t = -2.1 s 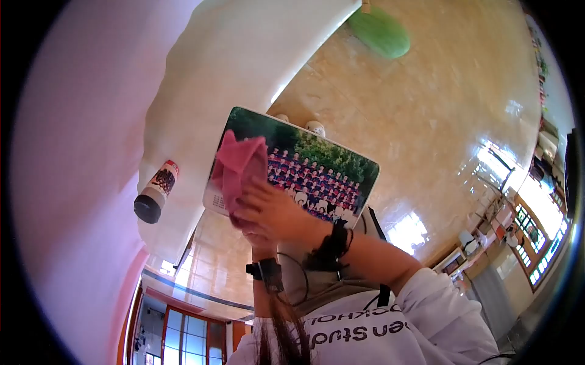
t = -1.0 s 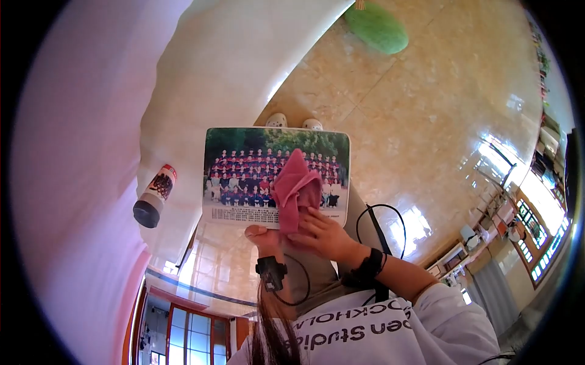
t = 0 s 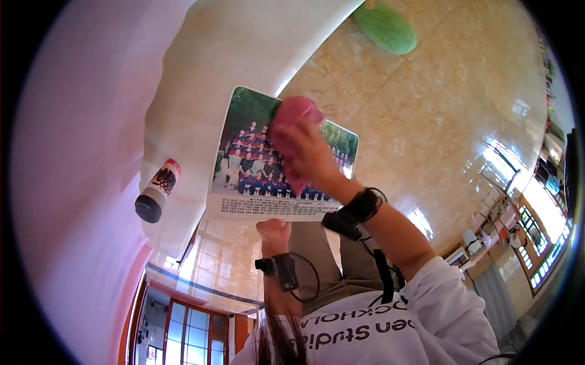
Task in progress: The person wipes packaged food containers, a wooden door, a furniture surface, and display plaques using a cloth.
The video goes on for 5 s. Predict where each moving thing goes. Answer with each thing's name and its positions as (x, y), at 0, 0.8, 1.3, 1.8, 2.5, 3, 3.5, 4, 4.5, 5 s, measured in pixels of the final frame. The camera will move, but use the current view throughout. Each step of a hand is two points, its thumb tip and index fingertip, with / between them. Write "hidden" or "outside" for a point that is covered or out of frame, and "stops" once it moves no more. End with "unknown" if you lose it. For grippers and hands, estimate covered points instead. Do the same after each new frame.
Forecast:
framed group photo: (279, 162) (268, 164) (251, 164) (258, 155) (295, 169) (305, 206) (269, 168) (211, 90) (173, 92) (176, 102)
pink cloth: (294, 132) (264, 172) (334, 177) (353, 147) (320, 94) (323, 117) (280, 97) (232, 26) (217, 31) (219, 31)
left hand: (274, 225)/(266, 196) (267, 220)/(257, 195) (256, 224)/(239, 196) (254, 220)/(240, 191) (211, 238)/(247, 207) (262, 229)/(299, 215) (223, 163)/(249, 150) (163, 90)/(193, 82) (139, 88)/(163, 88) (145, 104)/(154, 103)
right hand: (291, 163)/(278, 136) (280, 208)/(265, 192) (341, 192)/(332, 178) (357, 147)/(341, 138) (378, 135)/(364, 112) (376, 137)/(356, 116) (342, 103)/(315, 106) (251, 36)/(243, 26) (211, 40)/(201, 25) (198, 65)/(194, 51)

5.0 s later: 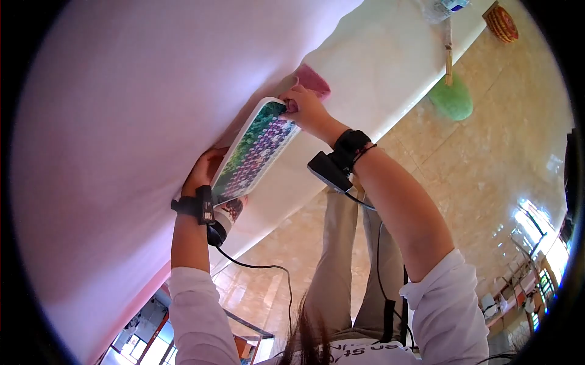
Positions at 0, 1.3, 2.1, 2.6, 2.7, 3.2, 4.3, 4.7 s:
framed group photo: (254, 152) (255, 144) (253, 146) (254, 146) (255, 147) (259, 142) (264, 140) (256, 128)
pink cloth: (310, 85) (306, 100) (415, 194) (405, 201) (406, 198) (408, 177) (307, 129) (399, 172)
left hand: (218, 145)/(228, 146) (214, 181)/(207, 178) (217, 182)/(211, 180) (229, 173)/(224, 159) (231, 174)/(226, 158) (224, 168)/(218, 157) (235, 173)/(240, 152) (217, 155)/(213, 144)
right hand: (283, 117)/(280, 101) (305, 109)/(301, 95) (424, 196)/(431, 183) (412, 205)/(419, 191) (413, 205)/(419, 191) (415, 188)/(420, 171) (290, 135)/(306, 101) (398, 184)/(406, 161)

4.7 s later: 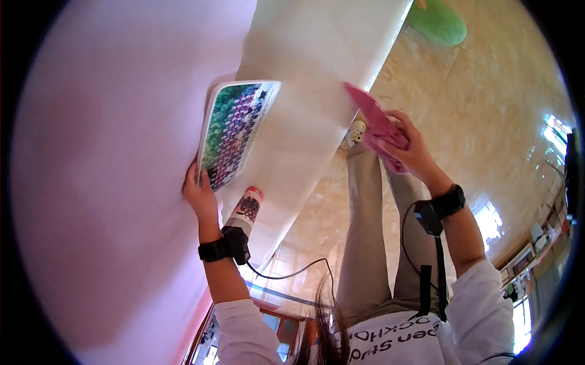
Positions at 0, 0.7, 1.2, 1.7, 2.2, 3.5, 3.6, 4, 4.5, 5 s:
pink cloth: (379, 128) (399, 142) (399, 142) (389, 136) (369, 154) (333, 100) (332, 100) (321, 129) (317, 144) (355, 79)
right hand: (381, 141)/(385, 112) (396, 158)/(398, 139) (396, 156)/(398, 138) (387, 149)/(389, 132) (375, 158)/(370, 137) (342, 115)/(331, 89) (337, 118)/(325, 90) (327, 154)/(317, 132) (327, 160)/(317, 144) (369, 95)/(362, 73)

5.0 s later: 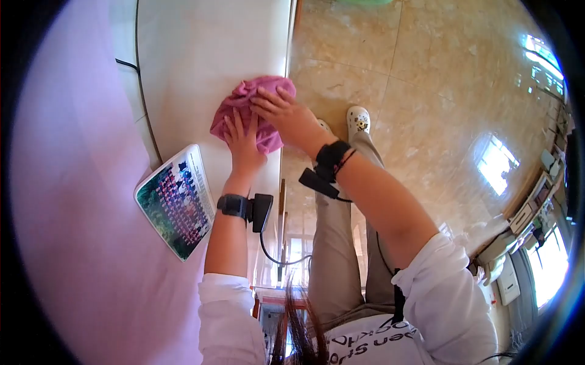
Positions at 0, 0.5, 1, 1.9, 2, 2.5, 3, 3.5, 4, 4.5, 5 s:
pink cloth: (254, 111) (253, 104) (264, 162) (246, 21) (242, 14) outside outside outside (273, 20) outside outside
left hand: (259, 143)/(255, 110) (260, 133)/(255, 104) (264, 195)/(261, 165) (248, 54)/(241, 17) (245, 47)/(236, 11) (225, 33)/outside (232, 30)/outside (233, 20)/outside (257, 47)/(248, 44) outside outside
right hand: (273, 123)/(254, 105) (271, 133)/(258, 104) (283, 170)/(268, 160) (260, 27)/(246, 10) (257, 22)/(243, 2) (241, 7)/outside (239, 11)/outside (243, 5)/outside (220, 12)/(217, 21) outside outside

